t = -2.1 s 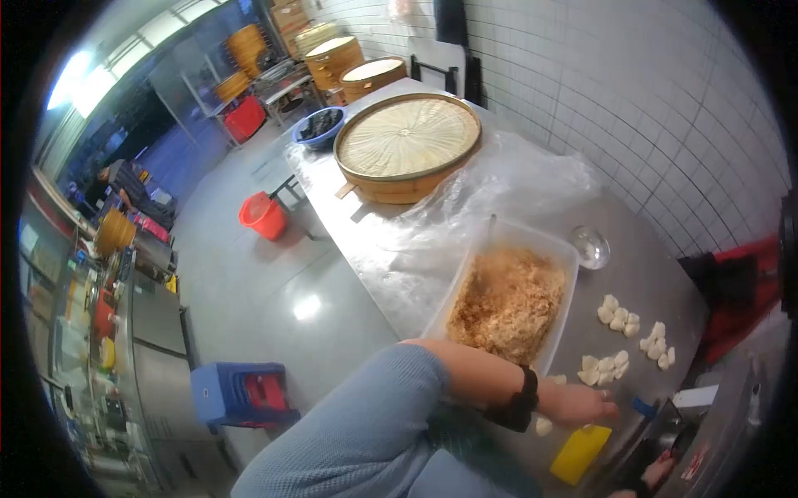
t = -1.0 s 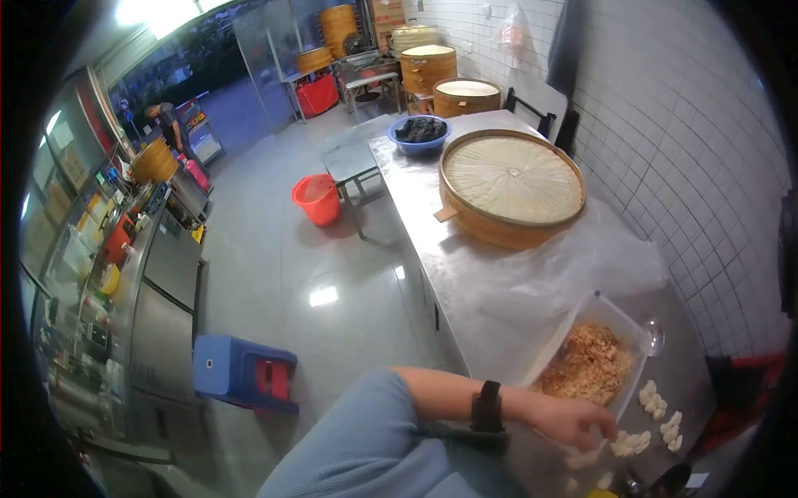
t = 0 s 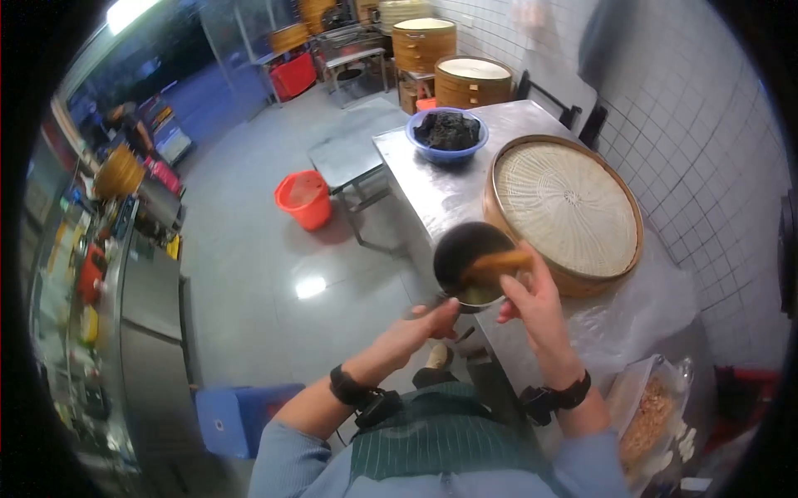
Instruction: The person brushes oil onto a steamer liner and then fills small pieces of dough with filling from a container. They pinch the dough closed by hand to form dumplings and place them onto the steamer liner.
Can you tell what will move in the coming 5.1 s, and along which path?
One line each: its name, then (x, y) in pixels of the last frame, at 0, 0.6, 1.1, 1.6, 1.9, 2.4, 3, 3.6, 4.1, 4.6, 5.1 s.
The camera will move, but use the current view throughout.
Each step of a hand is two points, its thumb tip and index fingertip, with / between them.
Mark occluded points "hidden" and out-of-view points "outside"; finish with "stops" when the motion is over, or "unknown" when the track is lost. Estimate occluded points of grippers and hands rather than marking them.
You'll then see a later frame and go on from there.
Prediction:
metal oil pot with utensils: (476, 265) (470, 162) (428, 115) (415, 100) (441, 96) (495, 107) (497, 118) (465, 95) (474, 102) (481, 102) (460, 120)
wooden-handled oil brush: (501, 261) (495, 143) (434, 109) (424, 77) (456, 74) (527, 89) (604, 213) (606, 193) (616, 174) (518, 145) (562, 196)
left hand: (453, 303)/(453, 328) (436, 196)/(448, 206) (409, 137)/(407, 155) (392, 117)/(394, 136) (419, 112)/(416, 129) (472, 116)/(468, 134) (469, 122)/(466, 138) (440, 106)/(438, 118) (446, 110)/(443, 119) (452, 107)/(452, 121) (427, 124)/(425, 136)
right hand: (511, 281)/(520, 248) (457, 166)/(454, 139) (439, 115)/(442, 106) (421, 80)/(426, 77) (454, 76)/(460, 73) (525, 84)/(530, 87) (599, 203)/(602, 212) (600, 184)/(602, 191) (622, 163)/(621, 175) (530, 133)/(526, 148) (563, 195)/(563, 197)

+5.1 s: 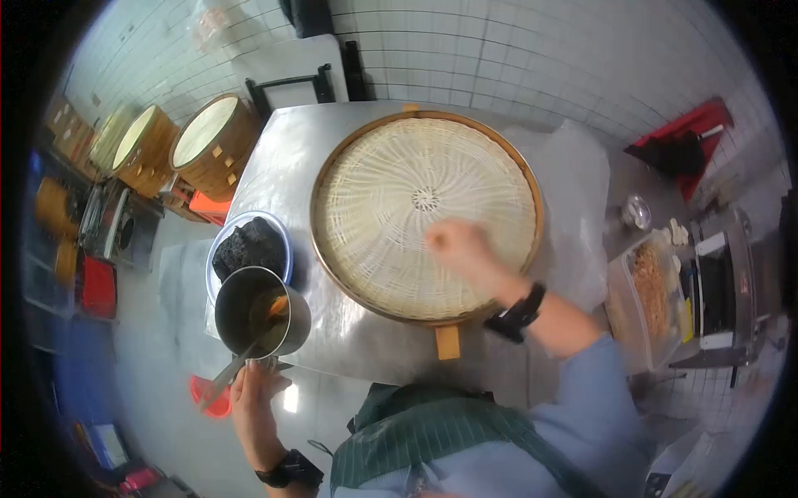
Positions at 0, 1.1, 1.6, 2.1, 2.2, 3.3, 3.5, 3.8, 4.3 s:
metal oil pot with utensils: (261, 312) (675, 367) (727, 330) (715, 281) (715, 277) (715, 268) stops
wooden-handled oil brush: (434, 239) (695, 405) hidden hidden hidden hidden hidden hidden hidden
small white dough piece: hidden (673, 332) (673, 332) (673, 332) (672, 333) (669, 339) (669, 340) (688, 338) (671, 334)
left hand: (247, 362)/(264, 376) (664, 381)/(647, 391) (727, 330)/(720, 338) (716, 288)/(714, 293) (716, 286)/(715, 289) (644, 376)/(635, 370) (640, 361)/(635, 355) (678, 348)/(676, 338) (675, 338)/(670, 332)
right hand: (434, 240)/(435, 238) (680, 427)/(696, 413) (683, 443)/(688, 435) (695, 412)/(694, 408) (699, 406)/(698, 402) (674, 329)/(675, 321) (671, 340)/(672, 333) (696, 337)/(692, 329) (678, 331)/(670, 327)

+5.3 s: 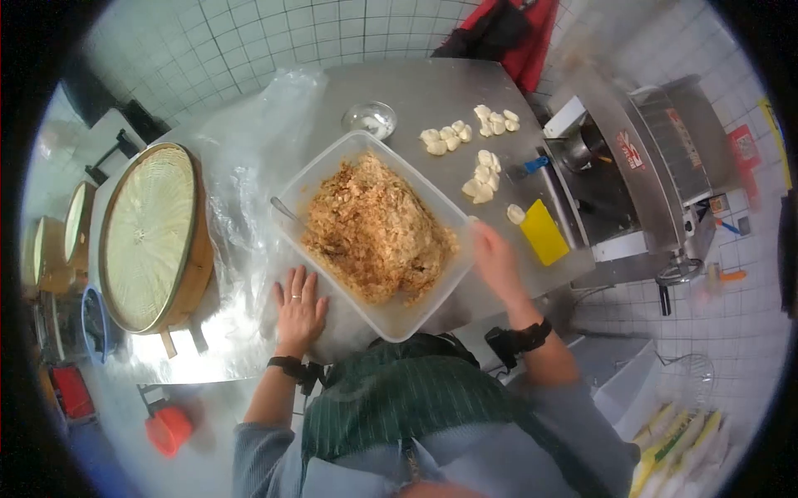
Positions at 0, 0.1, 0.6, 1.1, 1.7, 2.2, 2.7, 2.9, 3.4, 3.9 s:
clear plastic container of filling: (377, 233) (372, 230) (370, 218) (365, 208) (363, 247) stops
metal fork: (287, 212) (287, 212) (287, 212) (285, 226) (335, 323) (377, 267) (371, 268) (357, 277) (381, 259) (362, 270)
small white dough piece: hidden hidden (303, 324) (295, 329) (249, 291) (283, 272) (281, 282) (281, 282) (317, 274) (287, 288)
left hand: (322, 299)/(311, 275) (320, 299)/(310, 276) (300, 311)/(298, 296) (287, 317)/(284, 314) (222, 283)/(231, 271) (261, 266)/(266, 243) (275, 278)/(280, 263) (278, 278)/(283, 265) (308, 271)/(317, 262) (287, 286)/(292, 273)
right hand: (477, 237)/(475, 224) (474, 227)/(472, 215) (443, 175)/(442, 162) (285, 243)/(298, 235) (346, 321)/(339, 318) (381, 269)/(388, 269) (371, 278)/(373, 272) (373, 279)/(374, 283) (415, 241)/(401, 256) (371, 287)/(368, 281)

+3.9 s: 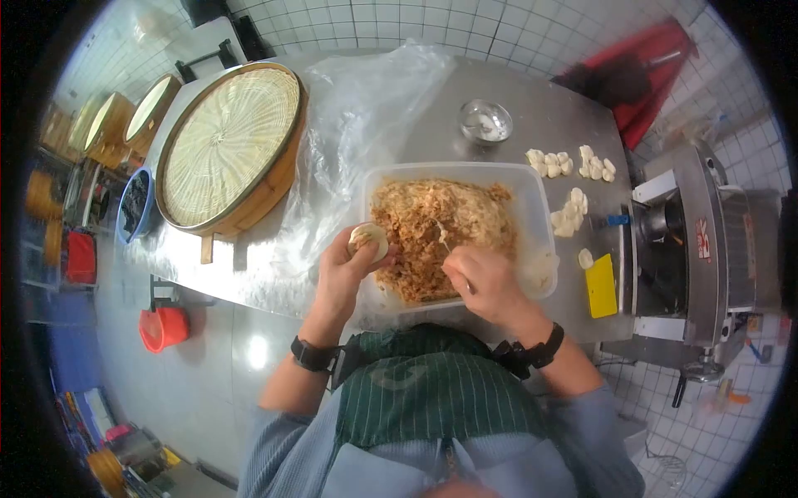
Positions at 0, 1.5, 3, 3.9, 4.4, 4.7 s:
small white dough piece: (368, 242) (414, 255) (435, 273) (420, 269) (421, 268) (419, 255)
left hand: (372, 240)/(378, 230) (412, 248)/(427, 247) (434, 275)/(450, 255) (416, 261)/(435, 254) (417, 262)/(433, 251) (413, 254)/(430, 236)
right hand: (454, 272)/(455, 265) (475, 264)/(477, 257) (448, 263)/(451, 253) (434, 269)/(437, 257) (432, 268)/(435, 258) (436, 256)/(438, 249)

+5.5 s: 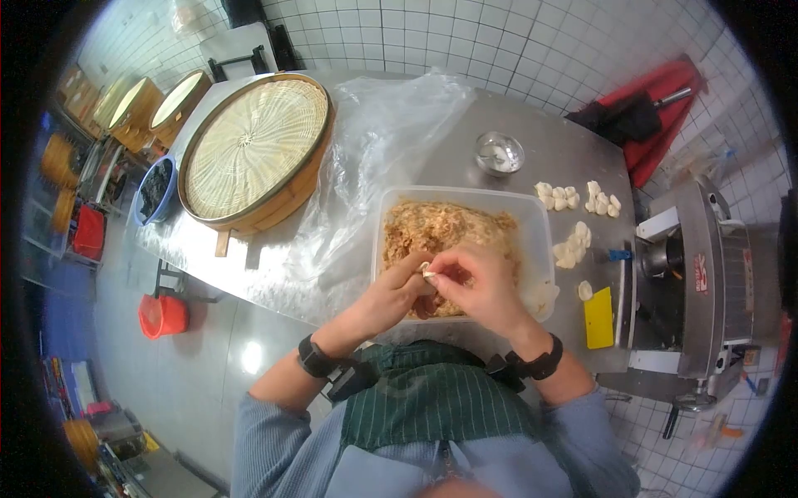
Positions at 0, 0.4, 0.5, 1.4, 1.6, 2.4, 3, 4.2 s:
small white dough piece: (426, 273) (428, 271) (426, 275) (417, 290) (400, 288) (241, 255) (212, 236) (203, 254)
left hand: (424, 278)/(439, 262) (425, 274)/(441, 257) (428, 280)/(441, 266) (412, 247)/(421, 284) (391, 243)/(412, 283) (211, 234)/(241, 246) (187, 246)/(206, 239) (194, 260)/(193, 250)
right hand: (437, 277)/(437, 264) (439, 276)/(439, 265) (439, 279)/(436, 267) (432, 293)/(428, 281) (421, 291)/(420, 282) (214, 264)/(204, 240) (205, 230)/(203, 223) (190, 246)/(182, 234)

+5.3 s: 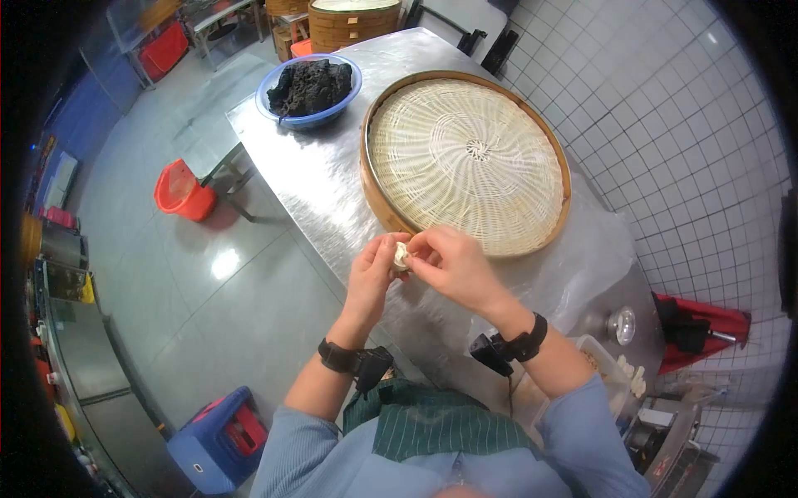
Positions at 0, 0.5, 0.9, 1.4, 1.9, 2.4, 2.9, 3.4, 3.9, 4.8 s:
small white dough piece: (400, 255) (405, 267) (397, 255) (416, 199) (416, 199) (416, 199) hidden hidden hidden hidden
small white dough piece: hidden hidden hidden hidden hidden hidden (577, 444) (564, 463) (567, 459) (559, 464)
left hand: (388, 236)/(408, 238) (401, 239)/(416, 255) (390, 227)/(410, 247) (364, 244)/(378, 241) (450, 331)/(451, 333) (509, 431)/(498, 430) (553, 456)/(549, 450) (565, 463)/(562, 457) (566, 455)/(563, 450) (562, 446)/(556, 457)
right hand: (412, 258)/(416, 248) (418, 266)/(419, 257) (413, 270)/(409, 240) (416, 206)/(418, 185) (649, 322)/(659, 292) (588, 451)/(589, 450) (575, 447)/(576, 448) (568, 463)/(568, 458) (550, 472)/(563, 462) (564, 475)/(570, 468)

